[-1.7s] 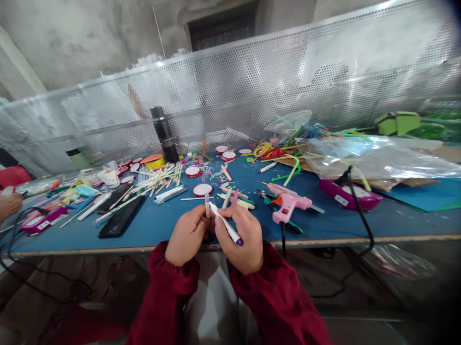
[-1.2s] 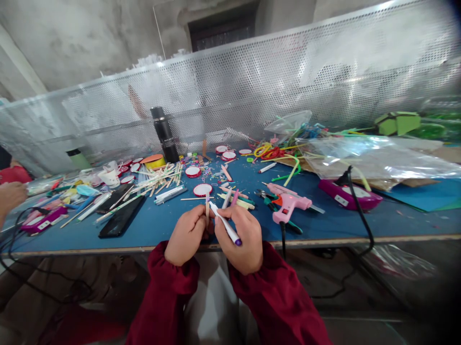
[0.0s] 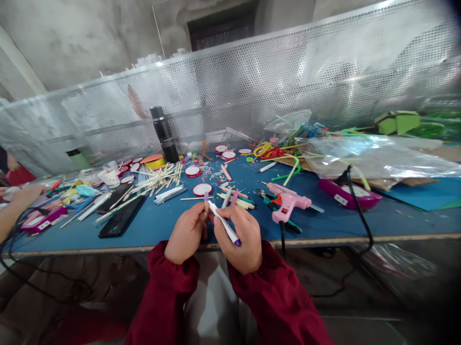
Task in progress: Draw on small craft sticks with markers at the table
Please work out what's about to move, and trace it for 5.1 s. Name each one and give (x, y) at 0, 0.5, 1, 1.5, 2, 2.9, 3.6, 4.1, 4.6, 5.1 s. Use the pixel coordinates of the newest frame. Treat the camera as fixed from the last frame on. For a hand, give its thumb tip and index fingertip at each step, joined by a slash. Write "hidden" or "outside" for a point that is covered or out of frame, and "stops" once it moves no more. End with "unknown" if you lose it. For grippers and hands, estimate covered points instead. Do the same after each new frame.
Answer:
white marker with purple end: (225, 223) (224, 223) (224, 223) (224, 222) (228, 222) (224, 210) (230, 206) (234, 206) stops
left hand: (209, 211)/(212, 220) (211, 212)/(210, 221) (210, 211)/(212, 220) (210, 210)/(213, 219) (210, 210)/(214, 221) (209, 206)/(213, 220) (212, 202)/(218, 211) (215, 203)/(221, 216) stops
right hand: (219, 218)/(216, 217) (218, 219)/(215, 217) (218, 218)/(215, 216) (219, 216)/(215, 215) (220, 217)/(217, 214) (220, 206)/(216, 202) (222, 199)/(220, 200) (227, 199)/(227, 202) stops

